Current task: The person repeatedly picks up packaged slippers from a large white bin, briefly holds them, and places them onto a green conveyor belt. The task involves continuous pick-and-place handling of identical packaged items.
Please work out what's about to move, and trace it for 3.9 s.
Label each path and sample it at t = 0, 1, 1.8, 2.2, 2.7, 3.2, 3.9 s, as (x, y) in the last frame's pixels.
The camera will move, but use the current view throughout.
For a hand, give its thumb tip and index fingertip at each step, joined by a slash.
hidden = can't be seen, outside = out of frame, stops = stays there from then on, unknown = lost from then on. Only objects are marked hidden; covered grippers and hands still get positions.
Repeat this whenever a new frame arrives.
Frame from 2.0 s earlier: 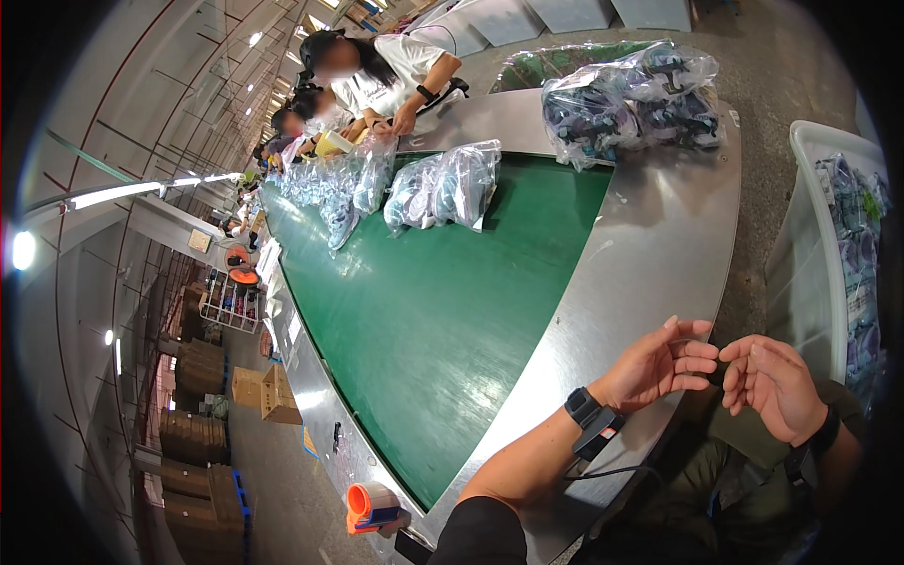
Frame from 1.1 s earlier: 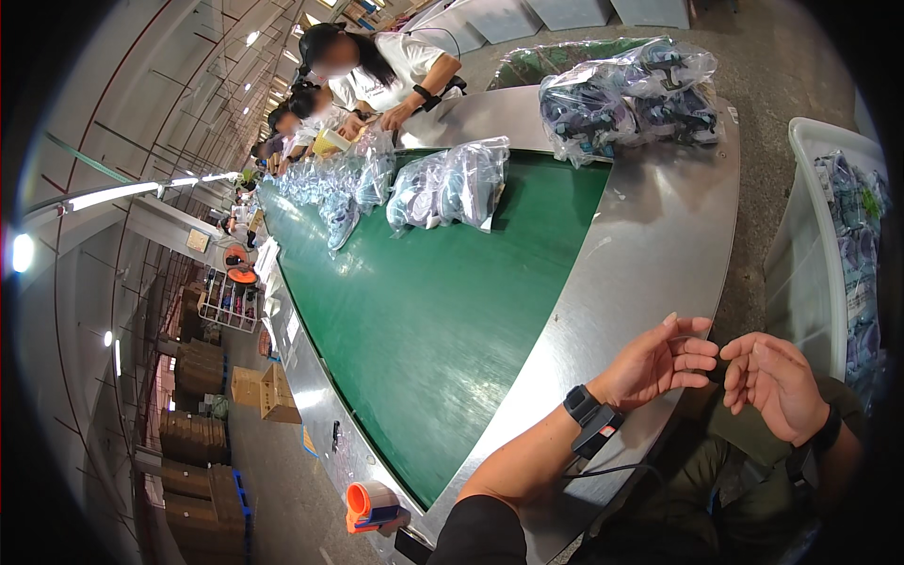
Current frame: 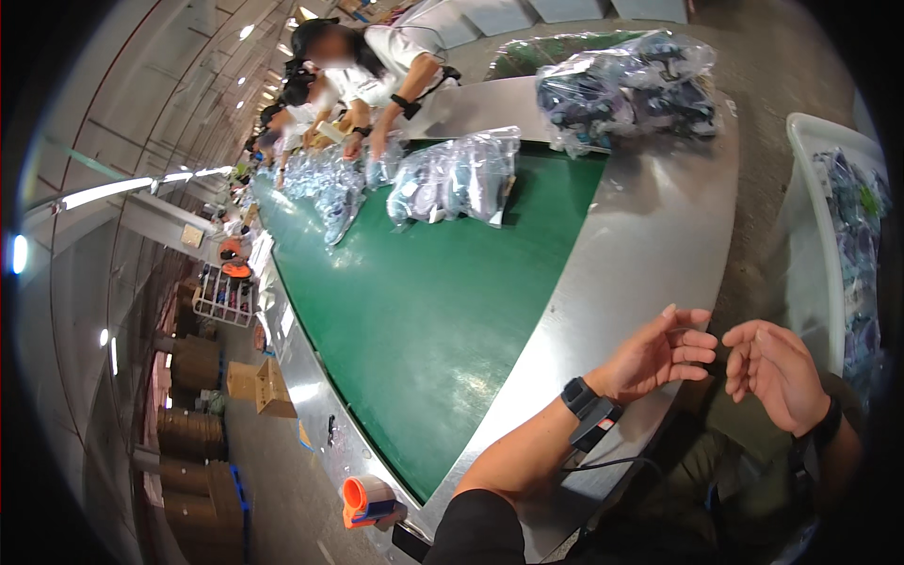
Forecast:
bagged pair of blue-purple slippers: (484, 174) (484, 174) (484, 174) (484, 174) (484, 174) (539, 164) (548, 186)
left hand: (667, 304)/(707, 315) (671, 306)/(707, 317) (680, 304)/(717, 315) (688, 297)/(722, 310) (640, 268)/(669, 268) (531, 247)/(558, 237) (527, 252)/(577, 231)
right hand: (763, 330)/(732, 341) (802, 273)/(770, 290) (804, 270)/(774, 284) (792, 261)/(769, 278) (582, 177)/(579, 198) (519, 158)/(568, 139) (609, 223)/(580, 147)

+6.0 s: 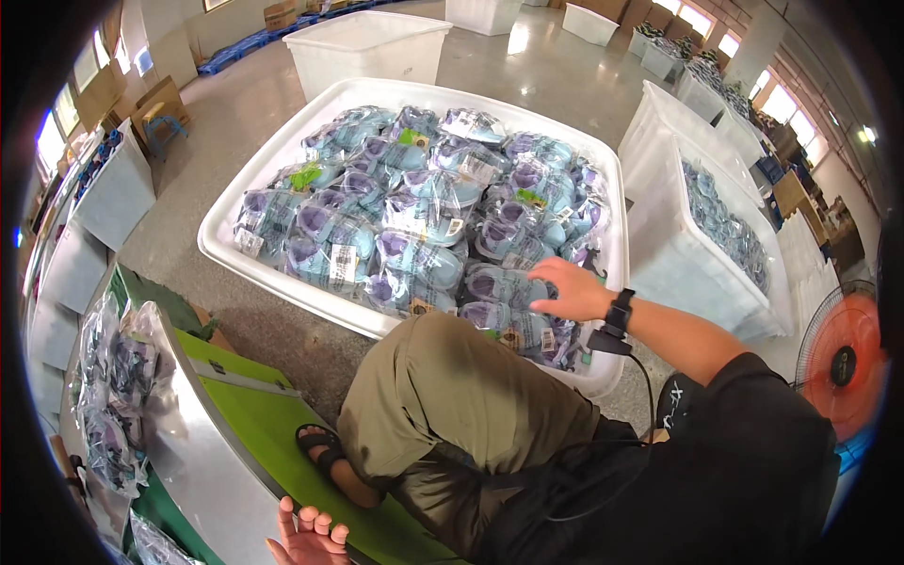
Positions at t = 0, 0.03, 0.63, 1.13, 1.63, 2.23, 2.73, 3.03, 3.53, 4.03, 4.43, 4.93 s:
bagged pair of blue-purple slippers: (167, 540) (167, 540) (167, 540) (167, 540) (186, 498) (243, 476) (278, 475) (377, 248) (496, 320) (488, 320) stops
left hand: (265, 544)/(289, 499) (265, 543)/(289, 498) (284, 518)/(305, 475) (226, 538)/(224, 504) (212, 542)/(203, 511) (207, 563)/(192, 516) (246, 557)/(254, 513) (233, 545)/(244, 501) (232, 549)/(244, 509) (234, 554)/(243, 515) (239, 543)/(245, 507) outside
right hand: (539, 311)/(534, 279) (533, 311)/(528, 275) (492, 274)/(480, 263) (140, 505)/(150, 488) (159, 531)/(150, 495) (234, 532)/(176, 526) (253, 493)/(222, 424) (433, 190)/(404, 172) (567, 337)/(555, 330) (504, 345)/(469, 312) (502, 330)/(467, 301) (385, 271)/(343, 261)

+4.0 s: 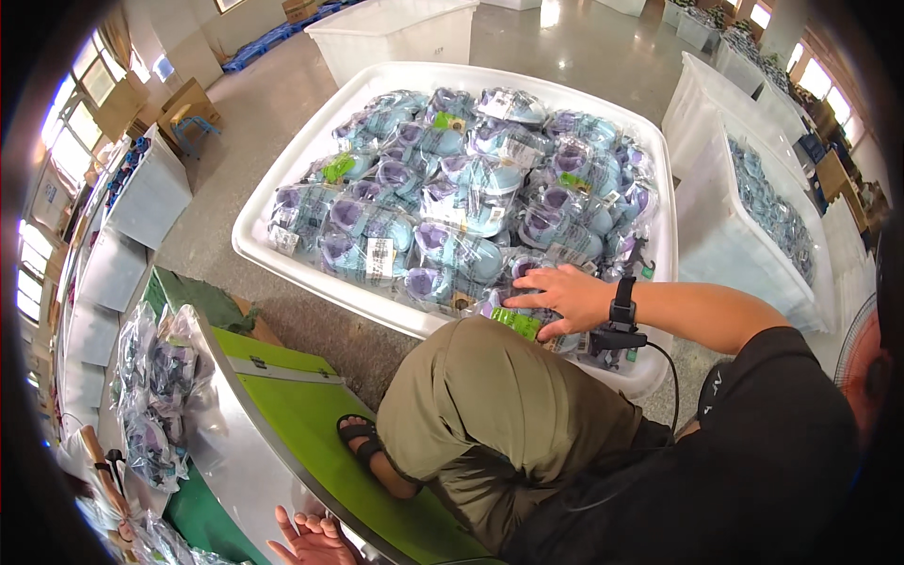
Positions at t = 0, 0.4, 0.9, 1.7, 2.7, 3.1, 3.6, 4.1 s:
bagged pair of blue-purple slippers: outside outside outside outside (339, 490) (296, 174) (381, 99) (381, 99)
left hand: (268, 544)/(280, 508) (273, 535)/(282, 501) outside outside (329, 557)/(338, 528) (360, 564)/(340, 544) outside/(339, 563) outside/(277, 558)
right hand: (545, 339)/(510, 305) (544, 323)/(509, 293) (405, 292)/(364, 277) (342, 517)/(322, 490) outside/(343, 562) (328, 164)/(297, 129) (328, 255)/(303, 220) (319, 527)/(304, 513)

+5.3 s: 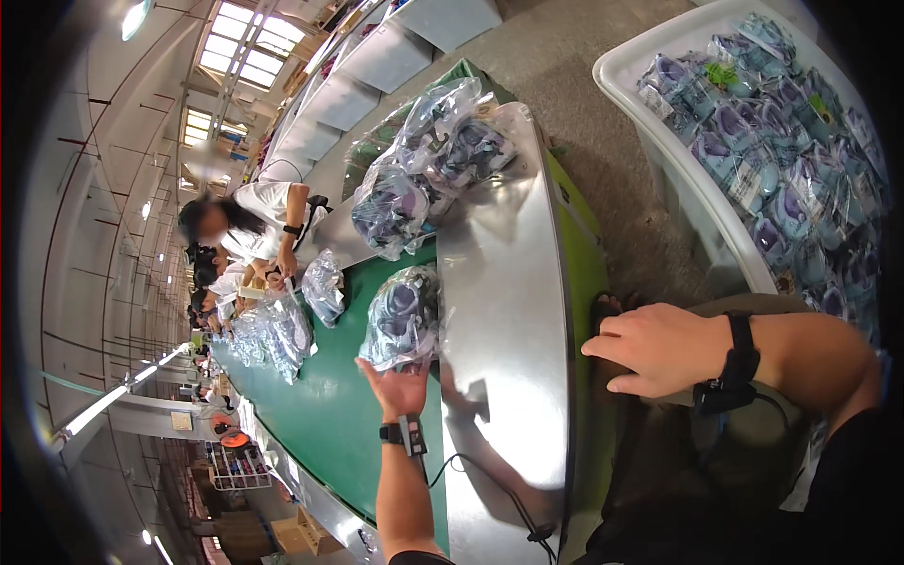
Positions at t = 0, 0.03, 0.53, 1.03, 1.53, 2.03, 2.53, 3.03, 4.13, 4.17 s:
bagged pair of blue-purple slippers: (401, 318) (402, 319) (384, 322) (544, 387) (551, 397) (541, 402) (607, 338) (755, 45) (743, 49) (743, 49)
left hand: (356, 357)/(393, 336) (361, 353)/(395, 336) (360, 345)/(374, 330) (507, 431)/(475, 380) (515, 447)/(474, 391) (516, 454)/(472, 397) (533, 442)/(518, 398) (533, 432)/(529, 405) (445, 404)/(451, 390) (444, 402)/(450, 389)
right hand: (618, 385)/(598, 351) (617, 383)/(598, 349) (605, 350)/(591, 317) (565, 419)/(576, 356) (576, 384)/(578, 387) (586, 365)/(576, 391) (643, 313)/(631, 287) (777, 11)/(791, 17) (406, 339)/(423, 329) (393, 334)/(411, 325)

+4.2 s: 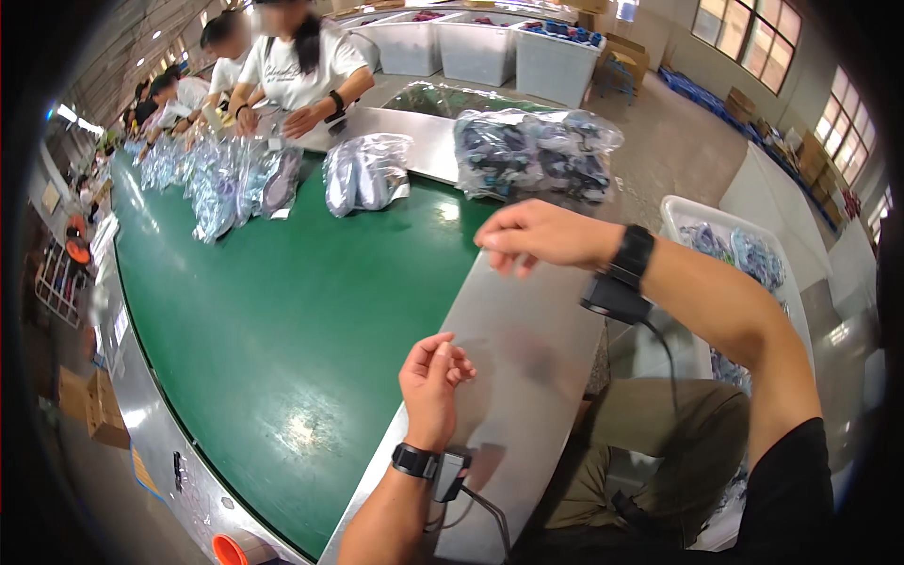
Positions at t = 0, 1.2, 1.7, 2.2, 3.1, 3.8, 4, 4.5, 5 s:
bagged pair of blue-purple slippers: (366, 172) (441, 305) (506, 335) (495, 346) (505, 352) (645, 275) (719, 207) (709, 246) (709, 246)
left hand: (444, 346)/(451, 337) (366, 338)/(418, 308) (419, 374)/(470, 342) (504, 396)/(505, 357) (481, 370)/(498, 342) (489, 378)/(498, 361) (493, 373)/(501, 358) (495, 374)/(507, 360) (495, 358)/(517, 354)
right hand: (487, 241)/(483, 248) (512, 292)/(504, 272) (571, 303)/(557, 268) (542, 355)/(561, 291) (572, 351)/(572, 297) (704, 313)/(714, 275) (747, 254)/(757, 221) (687, 284)/(686, 266) (411, 246)/(424, 233)

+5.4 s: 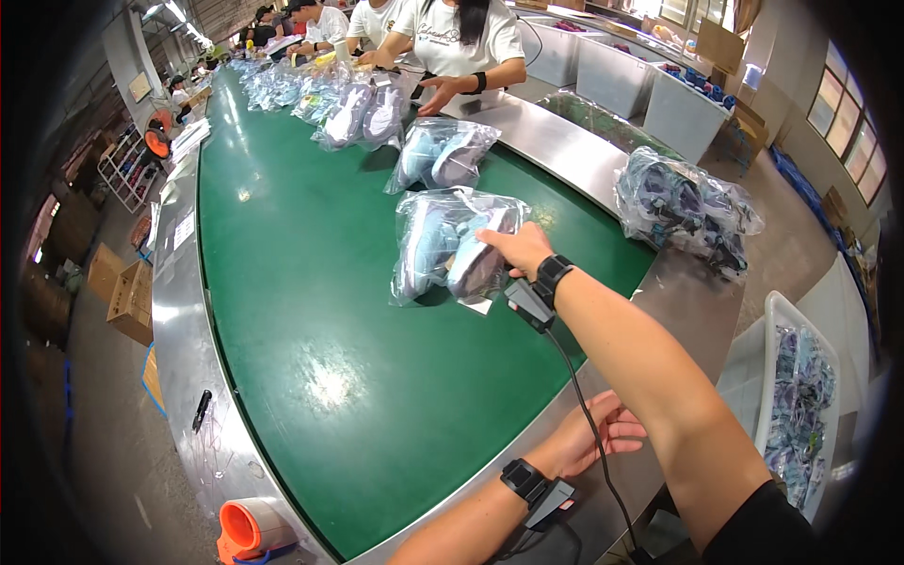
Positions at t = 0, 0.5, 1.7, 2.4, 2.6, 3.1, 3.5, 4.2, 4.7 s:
bagged pair of blue-purple slippers: (455, 247) (444, 265) (715, 429) (708, 419) (710, 414) (777, 422) (838, 352) (792, 337) (790, 338)
left hand: (624, 390)/(641, 398) (629, 390)/(647, 392) (560, 387)/(601, 374) (562, 377)/(603, 366) (570, 367)/(610, 356) (604, 402)/(636, 391) (603, 403)/(615, 387) (588, 406)/(597, 399) (579, 402)/(587, 392)
right hand: (481, 230)/(503, 250) (466, 268)/(504, 222) (704, 431)/(704, 433) (691, 418)/(691, 404) (707, 390)/(699, 370) (676, 452)/(713, 406) (814, 375)/(835, 343) (770, 342)/(781, 325) (776, 342)/(791, 333)

